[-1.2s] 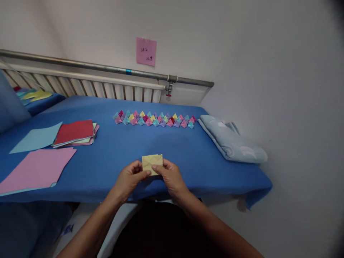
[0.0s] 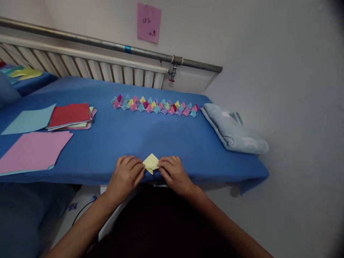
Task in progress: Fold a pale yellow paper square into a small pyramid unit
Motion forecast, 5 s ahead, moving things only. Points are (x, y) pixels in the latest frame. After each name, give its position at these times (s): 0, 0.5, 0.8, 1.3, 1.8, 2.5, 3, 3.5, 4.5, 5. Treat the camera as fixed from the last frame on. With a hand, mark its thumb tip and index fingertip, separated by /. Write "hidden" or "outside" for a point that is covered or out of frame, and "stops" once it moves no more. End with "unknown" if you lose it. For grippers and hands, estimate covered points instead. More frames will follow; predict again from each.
left hand: (143, 167)/(147, 167) (146, 161)/(144, 164) (146, 160)/(143, 163) (145, 159)/(142, 162) (145, 159)/(141, 161) (143, 161)/(139, 162) (143, 170)/(152, 163) (142, 175)/(152, 165) (142, 177)/(151, 164) (143, 172)/(150, 165)
right hand: (160, 167)/(155, 167) (160, 163)/(161, 166) (159, 161)/(162, 166) (160, 161)/(157, 161) (156, 168)/(151, 161) (154, 171)/(151, 161) (156, 170)/(150, 161) (153, 165)/(149, 157) (160, 181)/(156, 168) (167, 177)/(164, 166)

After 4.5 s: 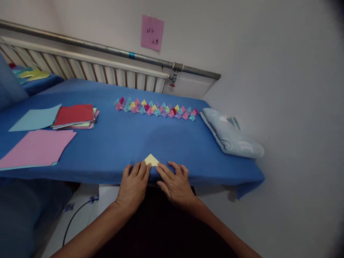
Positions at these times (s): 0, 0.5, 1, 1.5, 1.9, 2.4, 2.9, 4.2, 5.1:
pale yellow folded paper: (151, 161) (153, 162) (155, 162) (157, 161) (157, 159) (157, 157) (157, 156) (151, 158) (153, 153)
left hand: (141, 176)/(150, 164) (142, 171)/(149, 165) (152, 164)/(149, 161) (155, 163)/(151, 160) (153, 161)/(149, 161) (153, 158)/(148, 160) (153, 156)/(149, 159) (147, 154)/(151, 154) (148, 156)/(152, 153)
right hand: (159, 181)/(155, 168) (165, 177)/(162, 166) (171, 169)/(167, 162) (171, 169)/(168, 163) (168, 167)/(164, 162) (165, 164)/(159, 159) (164, 164)/(158, 158) (160, 165)/(155, 158) (158, 161)/(153, 153)

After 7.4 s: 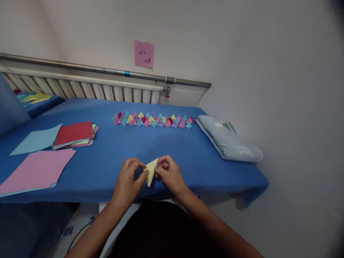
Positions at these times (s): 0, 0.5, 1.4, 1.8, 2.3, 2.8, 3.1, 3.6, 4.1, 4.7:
pale yellow folded paper: (151, 171) (149, 172) (148, 170) (148, 171) (148, 169) (147, 170) (147, 170) (148, 167) (149, 166) (150, 161)
left hand: (148, 171)/(147, 169) (152, 173)/(148, 174) (151, 174)/(146, 172) (151, 176)/(147, 168) (151, 175)/(147, 169) (150, 173)/(146, 169) (148, 172)/(145, 168) (146, 171)/(144, 174) (147, 170)/(146, 176) (148, 167)/(149, 171)
right hand: (155, 168)/(158, 163) (152, 169)/(155, 166) (150, 173)/(154, 167) (150, 174)/(153, 167) (150, 173)/(152, 167) (150, 172)/(152, 167) (150, 172)/(153, 167) (150, 173)/(151, 170) (151, 171)/(153, 168) (151, 164)/(151, 163)

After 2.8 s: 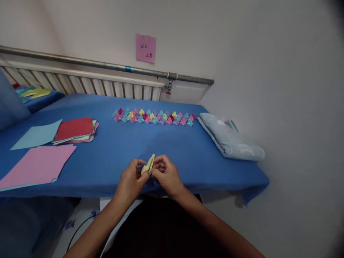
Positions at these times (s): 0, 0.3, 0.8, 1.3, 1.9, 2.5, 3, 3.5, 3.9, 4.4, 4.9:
pale yellow folded paper: (148, 167) (148, 167) (149, 164) (150, 163) (151, 158) (151, 160) (152, 160) (153, 161) (152, 162) (151, 167) (151, 169)
left hand: (151, 170)/(147, 166) (149, 169)/(146, 165) (146, 168)/(144, 171) (148, 167)/(147, 173) (149, 164)/(150, 168) (148, 163)/(149, 168) (148, 164)/(149, 170) (148, 164)/(150, 168) (147, 164)/(150, 161) (148, 164)/(149, 162) (150, 164)/(149, 164)
right hand: (151, 169)/(153, 164) (151, 169)/(154, 164) (151, 170)/(152, 167) (152, 168)/(154, 165) (151, 161)/(151, 160) (153, 162)/(153, 161) (152, 160)/(151, 162) (152, 161)/(151, 161) (153, 163)/(150, 160) (155, 165)/(148, 162) (154, 166)/(150, 162)

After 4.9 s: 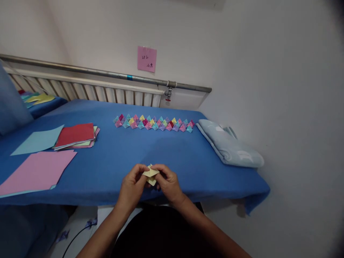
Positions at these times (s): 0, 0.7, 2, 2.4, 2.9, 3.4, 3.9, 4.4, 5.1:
pale yellow folded paper: (151, 176) (146, 175) (147, 183) (147, 187) (150, 181) (149, 180) (147, 184) (147, 184) (145, 178)
left hand: (150, 171)/(149, 170) (143, 174)/(145, 170) (147, 181)/(148, 187) (147, 182)/(146, 189) (149, 185)/(146, 194) (147, 184)/(142, 195) (148, 183)/(148, 192) (148, 186)/(149, 195) (145, 185)/(147, 192)
right hand: (154, 172)/(150, 169) (150, 171)/(153, 169) (149, 177)/(150, 181) (148, 178)/(148, 179) (151, 170)/(152, 176) (151, 170)/(152, 177) (148, 173)/(150, 179) (148, 173)/(150, 179) (148, 181)/(152, 188)

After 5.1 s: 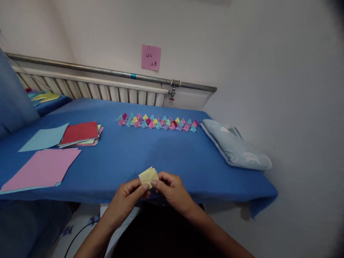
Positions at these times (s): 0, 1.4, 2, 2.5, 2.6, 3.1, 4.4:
left hand: (149, 185)/(150, 192) (144, 176)/(144, 179) (140, 186)/(145, 180) (141, 183)/(144, 179) (141, 183)/(144, 180) (142, 181)/(144, 179) (141, 183)/(146, 183)
right hand: (152, 181)/(155, 188) (150, 179)/(146, 180) stops

